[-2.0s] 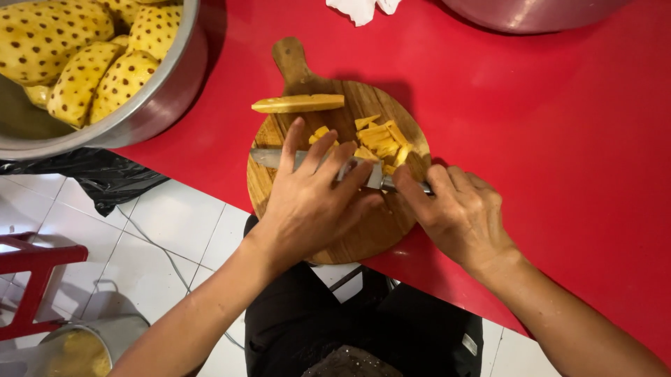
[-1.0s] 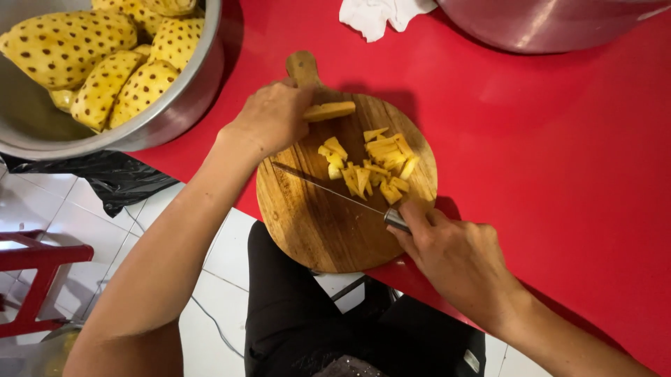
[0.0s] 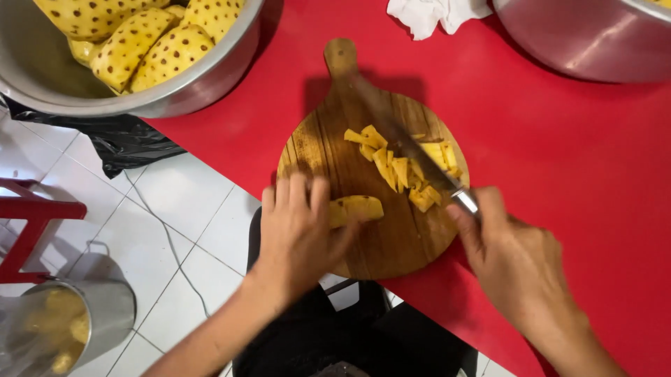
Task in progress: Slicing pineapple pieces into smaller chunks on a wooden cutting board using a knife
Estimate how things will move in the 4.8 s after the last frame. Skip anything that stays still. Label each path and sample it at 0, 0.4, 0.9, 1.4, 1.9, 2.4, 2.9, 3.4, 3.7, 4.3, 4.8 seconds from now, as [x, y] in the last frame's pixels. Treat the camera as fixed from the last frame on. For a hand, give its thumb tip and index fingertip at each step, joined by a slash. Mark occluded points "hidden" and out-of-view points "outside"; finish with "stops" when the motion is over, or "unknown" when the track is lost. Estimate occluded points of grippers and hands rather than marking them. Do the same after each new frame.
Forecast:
kitchen knife with steel handle: [419, 157] [446, 135] [438, 136] [396, 167] [378, 209] [413, 215] [394, 216] [374, 207] [368, 201] [367, 193] [377, 213]
left hand: [358, 209]/[320, 198] [360, 146]/[367, 122] [373, 212]/[358, 179] [350, 222]/[330, 208] [344, 203]/[332, 214] [344, 200]/[334, 209] [342, 201]/[334, 210] [344, 202]/[339, 208] [348, 200]/[336, 211] [349, 207]/[334, 217] [345, 201]/[329, 216]
right hand: [453, 217]/[479, 209] [467, 195]/[492, 194] [462, 195]/[485, 193] [430, 225]/[448, 215] [412, 254]/[435, 246] [445, 252]/[455, 243] [422, 270]/[448, 233] [406, 251]/[429, 247] [401, 245]/[423, 242] [400, 235]/[423, 232] [412, 266]/[437, 240]

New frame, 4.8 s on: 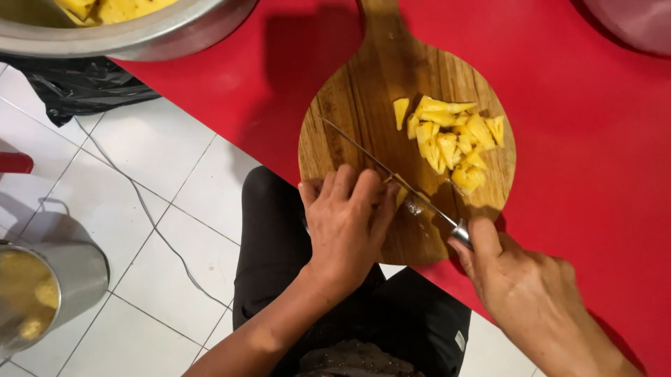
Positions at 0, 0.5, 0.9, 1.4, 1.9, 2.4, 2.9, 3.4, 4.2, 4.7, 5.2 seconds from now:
kitchen knife with steel handle: [414, 193] [403, 172] [415, 182] [419, 182] [424, 168] [408, 178] [412, 189] [399, 174] [397, 181] [403, 181] [413, 178]
left hand: [392, 183]/[372, 199] [398, 232]/[366, 203] [407, 199]/[386, 190] [399, 185]/[387, 196] [401, 185]/[382, 205] [399, 187]/[385, 200] [394, 184]/[375, 200] [397, 187]/[379, 198] [384, 184]/[371, 196] [401, 198]/[386, 198] [399, 202]/[380, 195]
right hand: [453, 252]/[483, 227] [440, 229]/[470, 220] [452, 240]/[485, 238] [458, 248]/[485, 228] [454, 230]/[485, 221] [442, 240]/[472, 231] [451, 247]/[480, 228] [435, 232]/[464, 225] [433, 236]/[464, 234] [434, 238]/[460, 232] [445, 240]/[479, 231]

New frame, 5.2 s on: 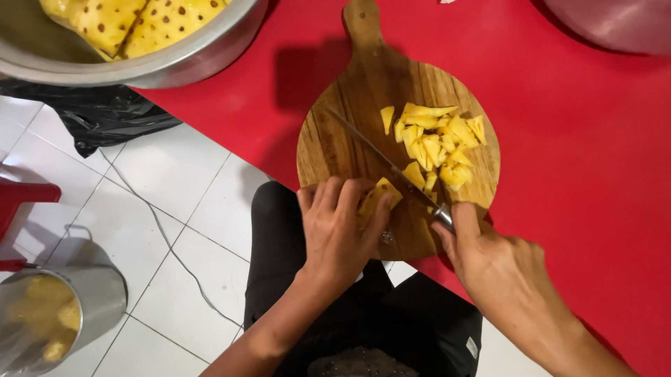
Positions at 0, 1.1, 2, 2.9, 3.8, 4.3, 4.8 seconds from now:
kitchen knife with steel handle: [404, 177] [430, 184] [409, 201] [400, 189] [414, 177] [420, 177] [407, 187]
long pineapple wedge: [374, 205] [318, 205] [332, 188] [359, 225] [347, 236] stops
left hand: [388, 196]/[370, 191] [374, 184]/[365, 191] [375, 186]/[358, 205] [380, 195]/[364, 209] [363, 264]/[332, 224] [340, 231]/[330, 255] [314, 238]/[289, 233]
right hand: [438, 233]/[469, 223] [462, 231]/[486, 219] [448, 264]/[480, 254] [434, 245]/[458, 208] [446, 237]/[470, 221] [448, 233]/[473, 220] [443, 241]/[470, 228]

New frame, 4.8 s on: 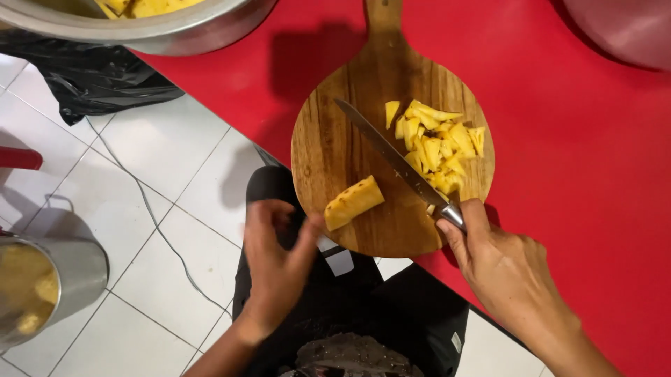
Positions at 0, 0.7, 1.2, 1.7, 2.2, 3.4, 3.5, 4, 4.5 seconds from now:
kitchen knife with steel handle: [411, 176] [418, 188] [409, 194] [416, 175] [400, 188] [403, 181] [399, 184] [426, 192] [411, 190]
long pineapple wedge: [353, 203] [395, 191] [383, 173] [376, 192] [372, 177] [383, 194] [385, 191] [375, 181] [378, 187]
left hand: [317, 218]/[292, 212] [395, 194]/[377, 193] [394, 181]/[382, 188] [386, 182]/[372, 195] [390, 181]/[377, 189] [391, 198]/[366, 198] [389, 196]/[369, 202] [385, 195]/[366, 184] [384, 197]/[360, 182]
right hand: [443, 231]/[470, 220] [449, 247]/[473, 236] [446, 253]/[471, 250] [449, 239]/[476, 231] [432, 248]/[459, 235] [435, 239]/[458, 228] [439, 244]/[460, 230] [455, 251]/[485, 242] [441, 243]/[467, 233]

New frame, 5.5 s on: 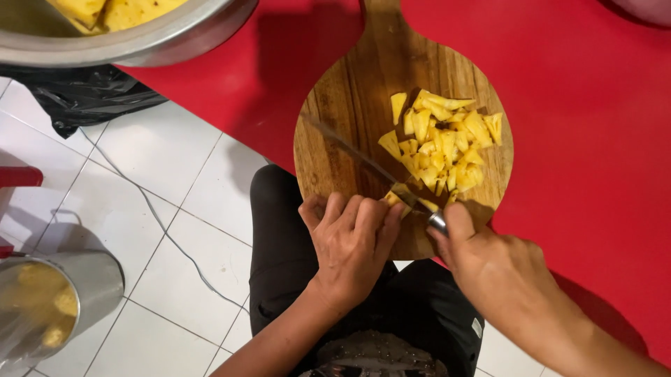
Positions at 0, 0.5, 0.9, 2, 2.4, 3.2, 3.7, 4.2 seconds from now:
kitchen knife with steel handle: [396, 186] [424, 202] [407, 185] [420, 205] [403, 189] [398, 192] [409, 201] [392, 192]
long pineapple wedge: [390, 206] [400, 201] [403, 201] [400, 199] [401, 198] [398, 204] stops
left hand: [399, 201]/[379, 221] [410, 193]/[391, 209] [411, 197]/[395, 207] [406, 196]/[388, 212] [410, 199]/[390, 212] [402, 202]/[386, 214] [395, 211]/[381, 220] [395, 210]/[381, 223]
right hand: [433, 236]/[462, 234] [466, 259]/[493, 251] [441, 238]/[467, 230] [461, 259]/[495, 257] [441, 238]/[469, 234] [437, 240]/[465, 233] [450, 260]/[476, 244] [430, 241]/[459, 236]

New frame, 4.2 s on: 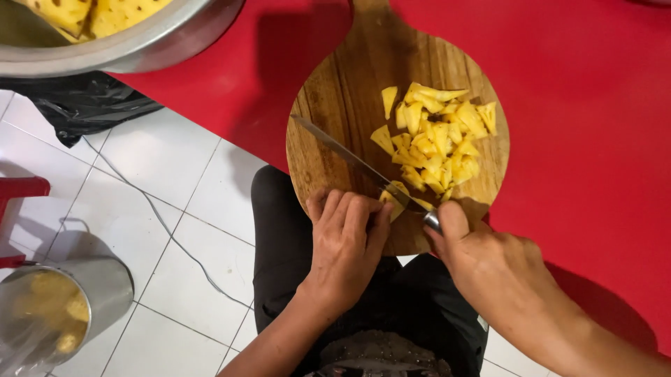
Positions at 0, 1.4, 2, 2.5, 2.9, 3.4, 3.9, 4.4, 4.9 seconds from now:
kitchen knife with steel handle: [388, 185] [401, 178] [403, 198] [386, 181] [382, 203] [419, 185] [443, 194] [435, 197] [430, 195]
pile of pineapple chunks: [438, 137] [438, 137] [438, 137] [438, 137] [438, 137] [444, 139] [457, 138] [470, 144] [470, 144]
left hand: [389, 204]/[376, 218] [385, 203]/[372, 218] [386, 199]/[375, 216] [381, 198]/[371, 222] [378, 207]/[370, 217] [414, 203]/[405, 210] [464, 231]/[455, 198] [457, 219]/[446, 167] [354, 232]/[362, 226]
right hand: [428, 234]/[457, 227] [446, 239]/[474, 228] [444, 267]/[474, 262] [425, 247]/[455, 238] [466, 251]/[457, 244] [476, 204]/[487, 198] [513, 199]/[498, 199] [471, 222]/[498, 206] [475, 238]/[495, 227]

